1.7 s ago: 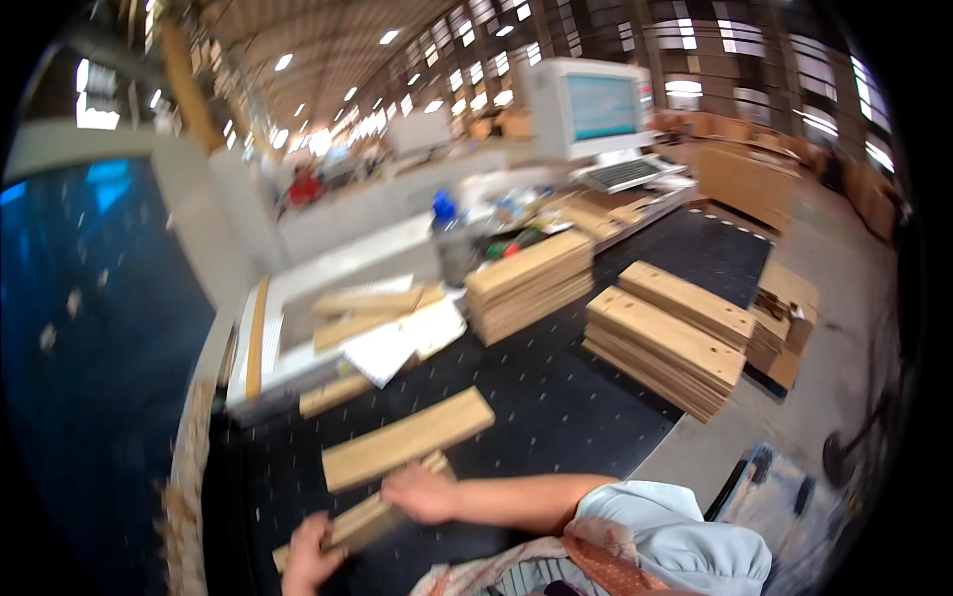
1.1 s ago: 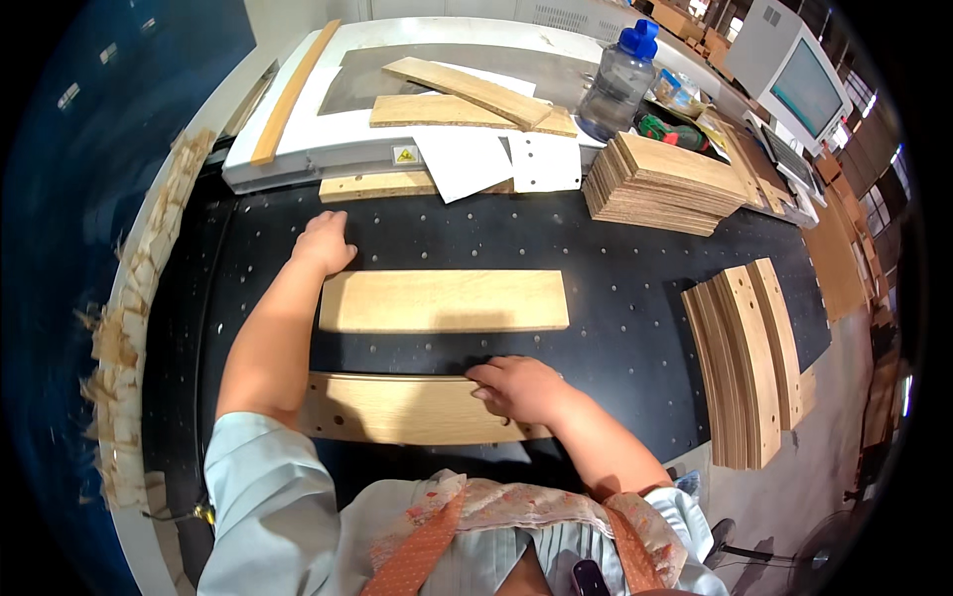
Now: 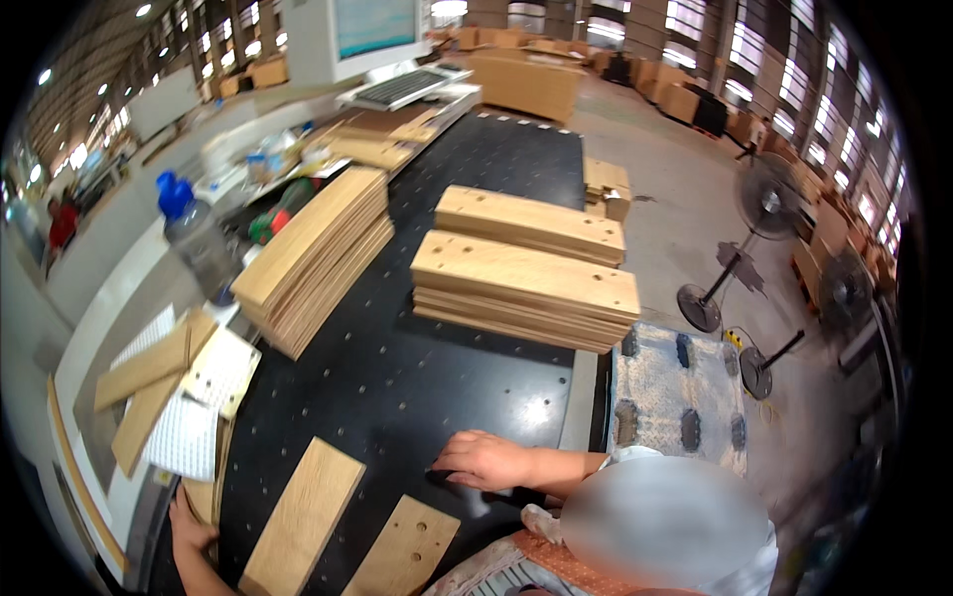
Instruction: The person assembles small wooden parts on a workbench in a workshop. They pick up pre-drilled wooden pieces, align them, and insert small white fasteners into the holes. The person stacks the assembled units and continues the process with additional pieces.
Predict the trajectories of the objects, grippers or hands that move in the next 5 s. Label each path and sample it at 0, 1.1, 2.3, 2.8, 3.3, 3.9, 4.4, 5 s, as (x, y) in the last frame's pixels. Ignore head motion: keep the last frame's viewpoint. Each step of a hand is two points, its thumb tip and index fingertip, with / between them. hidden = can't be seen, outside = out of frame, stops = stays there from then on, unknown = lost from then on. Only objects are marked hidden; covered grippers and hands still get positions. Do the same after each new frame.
plain wooden board: (302, 521) (302, 521) (199, 553) (162, 560) (157, 565) (164, 562) (160, 563) (154, 570)
bunch of wooden boards with large drilled holes: (209, 469) (375, 567) (392, 582) stops
left hand: (215, 535)/(178, 483) outside (221, 578)/(188, 546) (172, 528)/(175, 539) (164, 540)/(162, 545) (162, 547)/(166, 543) (149, 541)/(155, 539) (167, 552)/(167, 547)
right hand: (453, 479)/(437, 467) (459, 453)/(452, 445) (480, 435)/(475, 434) (485, 426)/(481, 425) (484, 432)/(479, 431) (481, 446)/(475, 445) (466, 453)/(459, 451) (462, 449)/(457, 448)

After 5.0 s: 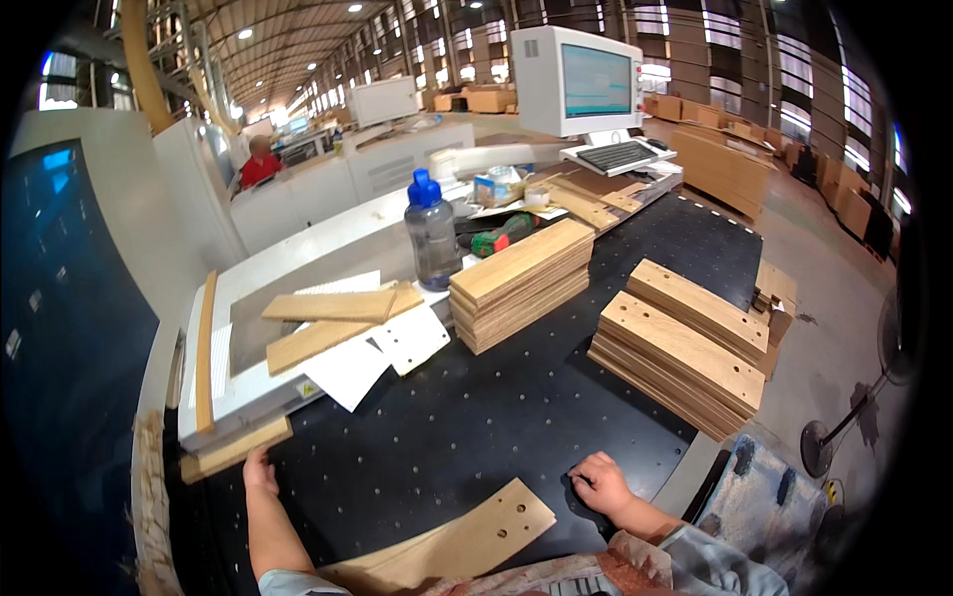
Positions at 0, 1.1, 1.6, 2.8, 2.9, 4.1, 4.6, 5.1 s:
plain wooden board: (235, 450) (212, 462) stops
bunch of wooden boards with large drilled holes: (444, 548) (449, 527) (409, 480) (444, 542) (444, 542) (399, 492) (389, 487) (394, 485)
left hand: (261, 446)/(261, 444) (401, 589)/(397, 526) (373, 533)/(374, 475) (405, 594)/(400, 538) (405, 593)/(399, 539) (399, 521)/(391, 476) (384, 519)/(371, 468) (354, 521)/(355, 501)
right hand: (578, 478)/(574, 475) (573, 486)/(569, 481) (577, 483)/(574, 479) (577, 481)/(574, 477) (576, 481)/(573, 476) (458, 459)/(447, 444) (440, 457)/(428, 443) (459, 465)/(447, 464)

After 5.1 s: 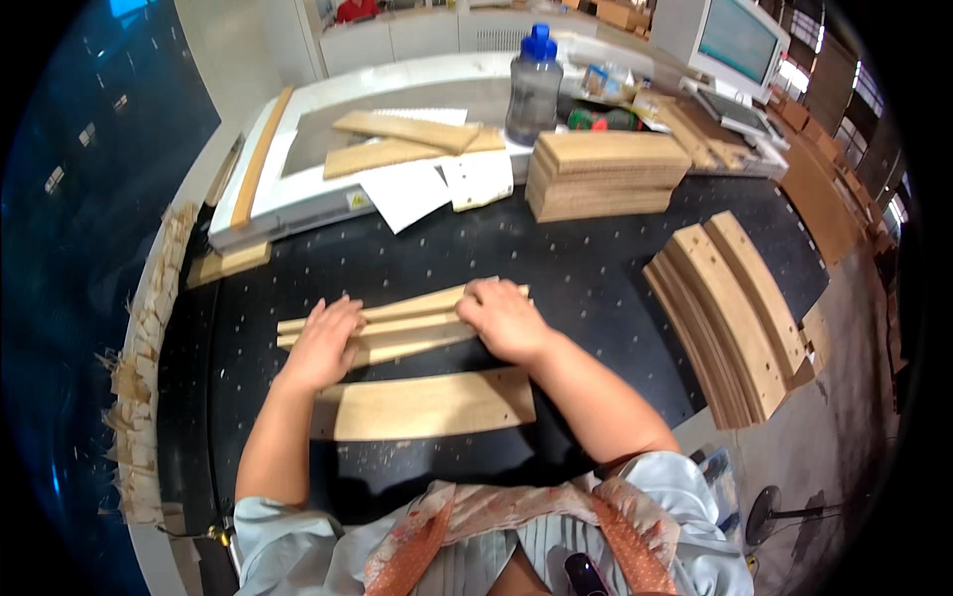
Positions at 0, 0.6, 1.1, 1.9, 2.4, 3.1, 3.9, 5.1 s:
bunch of wooden boards with large drilled holes: (405, 317) (398, 289) (399, 274) (396, 269) (392, 277) (365, 171) (316, 210) (410, 256)
left hand: (351, 346)/(360, 324) (347, 315)/(345, 306) (342, 312)/(345, 303) (348, 300)/(347, 282) (341, 305)/(343, 292) (386, 243)/(380, 221) (328, 208)/(320, 200) (361, 267)/(355, 263)
right hand: (478, 318)/(467, 312) (465, 292)/(462, 286) (464, 283)/(460, 279) (435, 275)/(432, 275) (430, 274)/(433, 275) (393, 218)/(407, 179) (395, 245)/(397, 191) (494, 281)/(501, 241)

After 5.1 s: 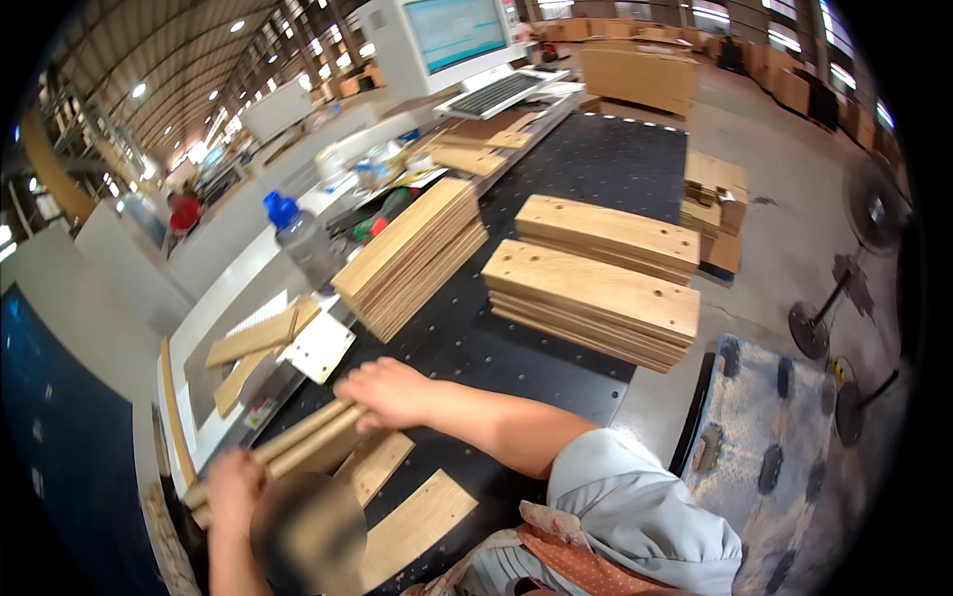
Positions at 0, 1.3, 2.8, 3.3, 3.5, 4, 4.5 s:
bunch of wooden boards with large drilled holes: (290, 454) (472, 450) (476, 355) (496, 363) stops
left hand: (267, 481)/(262, 481) (428, 500)/(425, 481) (502, 417)/(474, 379) (519, 420)/(495, 407) stops
right hand: (363, 429)/(346, 399) (535, 488)/(531, 462) (537, 376)/(546, 359) (532, 355)/(544, 342) (535, 354)/(545, 342) (538, 352)/(548, 345) (530, 350)/(545, 345)

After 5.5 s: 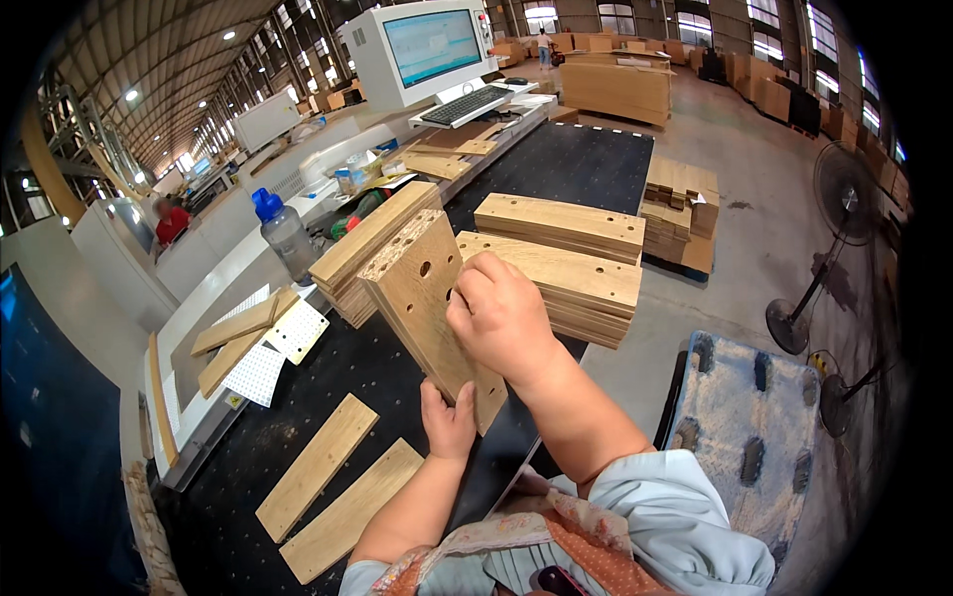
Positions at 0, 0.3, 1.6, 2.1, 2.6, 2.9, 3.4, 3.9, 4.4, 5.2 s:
bunch of wooden boards with large drilled holes: (435, 323) (432, 322) (434, 325) (451, 326) (440, 321) (421, 317) (425, 320) (448, 320) (458, 316) (467, 316)
left hand: (471, 385)/(450, 376) (467, 382)/(447, 375) (471, 383)/(446, 373) (481, 387)/(456, 371) (466, 381)/(446, 370) (444, 371)/(431, 351) (452, 378)/(436, 352) (452, 361)/(435, 345) (422, 363)/(440, 346) (424, 364)/(439, 342)
right hand: (458, 296)/(465, 292) (463, 303)/(467, 295) (446, 294)/(455, 286) (460, 292)/(470, 287) (473, 297)/(476, 291) (496, 381)/(494, 379) (469, 303)/(472, 288) (485, 349)/(477, 323) (471, 391)/(494, 330) (497, 416)/(515, 324)

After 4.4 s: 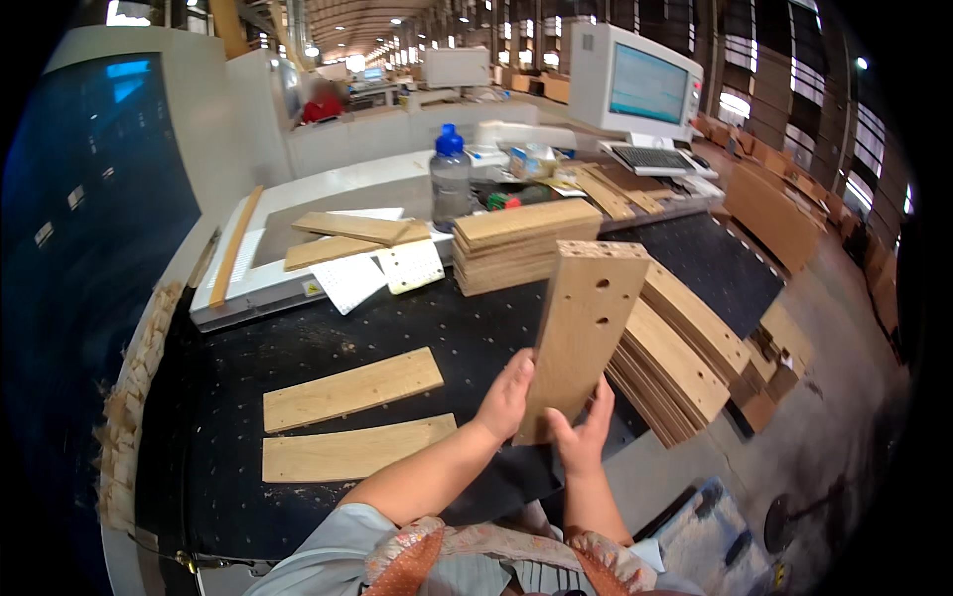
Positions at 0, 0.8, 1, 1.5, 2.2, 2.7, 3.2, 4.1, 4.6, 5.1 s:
bunch of wooden boards with large drilled holes: (581, 343) (589, 347) (578, 344) (570, 340) (575, 339) (526, 344) (651, 300) (642, 322) (630, 332) (630, 332)
knotty wooden board with small holes: (353, 389) (353, 389) (353, 389) (353, 389) (353, 389) (353, 389) (353, 389) (353, 389) (353, 389) (335, 382)
left hand: (526, 363)/(545, 358) (531, 366)/(548, 354) (526, 362)/(544, 349) (522, 357)/(539, 344) (564, 410)/(557, 378) (510, 359)/(516, 352) (550, 419)/(563, 416) (454, 463)/(471, 460) (262, 424)/(252, 409) (251, 411)/(248, 399)
right hand: (545, 411)/(595, 371) (556, 446)/(615, 377) (553, 453)/(615, 383) (558, 444)/(616, 383) (532, 422)/(604, 376) (527, 446)/(567, 375) (691, 370)/(695, 309) (681, 384)/(687, 331) (481, 398)/(487, 353) (425, 369)/(433, 346)

